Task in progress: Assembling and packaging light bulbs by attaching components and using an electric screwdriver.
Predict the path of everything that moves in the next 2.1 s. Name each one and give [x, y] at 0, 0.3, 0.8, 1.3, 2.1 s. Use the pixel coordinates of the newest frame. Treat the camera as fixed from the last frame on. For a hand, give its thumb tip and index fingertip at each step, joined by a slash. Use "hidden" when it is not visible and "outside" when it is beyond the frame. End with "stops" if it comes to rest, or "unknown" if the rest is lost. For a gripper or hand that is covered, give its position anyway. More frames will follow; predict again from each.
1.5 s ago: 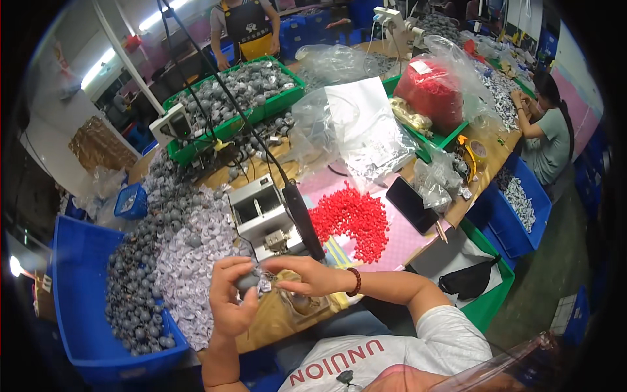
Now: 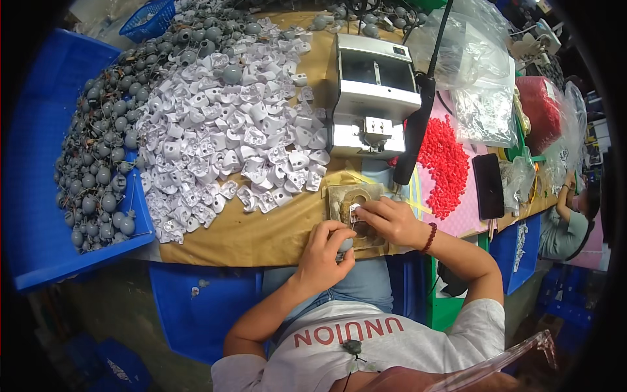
gray round bulb housing with wires: [345, 244] [347, 245] [345, 240] [331, 211] [394, 220]
left hand: [348, 251]/[351, 234] [348, 252]/[352, 235] [347, 245]/[350, 229] [334, 218]/[337, 200] [342, 236]/[355, 215]
right hand: [374, 226]/[359, 211] [374, 229]/[359, 214] [375, 220]/[364, 210] [372, 231]/[362, 219] [398, 223]/[396, 209]

